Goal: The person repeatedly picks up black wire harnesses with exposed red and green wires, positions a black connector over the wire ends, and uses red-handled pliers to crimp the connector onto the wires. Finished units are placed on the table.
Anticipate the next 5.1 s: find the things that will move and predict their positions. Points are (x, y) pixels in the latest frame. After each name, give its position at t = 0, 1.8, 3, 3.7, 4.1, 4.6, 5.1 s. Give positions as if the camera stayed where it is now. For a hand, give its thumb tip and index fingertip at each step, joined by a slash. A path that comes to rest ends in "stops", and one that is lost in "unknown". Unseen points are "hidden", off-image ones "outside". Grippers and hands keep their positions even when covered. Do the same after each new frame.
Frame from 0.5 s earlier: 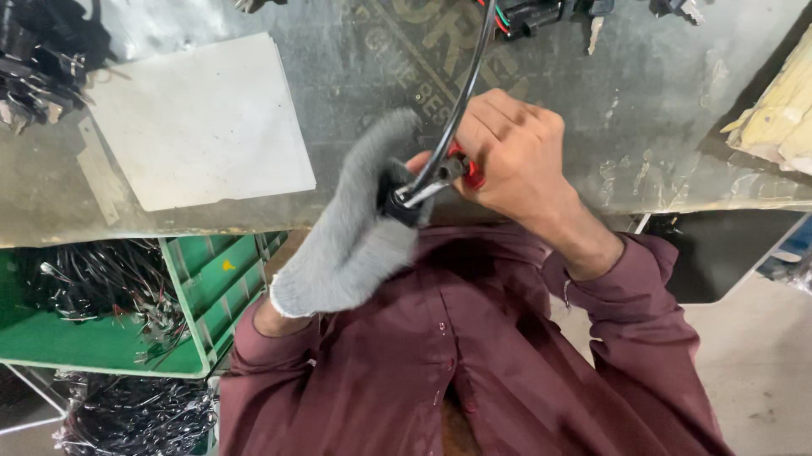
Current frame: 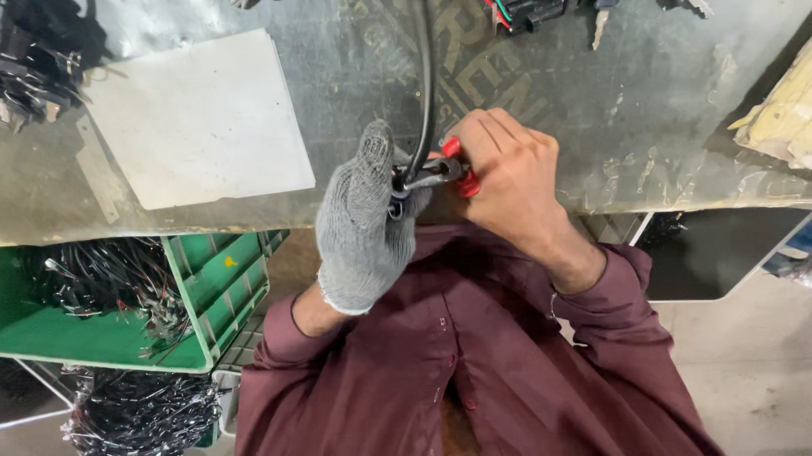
red-handled pliers: (450, 168) (457, 91) stops
black wire harness with key switch: (414, 165) outside stops
black wire harness with key switch: hidden hidden (387, 213) (550, 216) (333, 151) (322, 172) (341, 134)
left hand: (419, 191)/(378, 133) (420, 122)/(396, 50) (416, 259)/(417, 227) (479, 229)/(485, 201) (403, 158)/(389, 131) (433, 174)/(383, 116) (446, 143)/(425, 111)
right hand: (438, 163)/(460, 148) outside (388, 235)/(388, 197) outside (432, 174)/(433, 136) (462, 173)/(446, 128) (466, 157)/(462, 111)

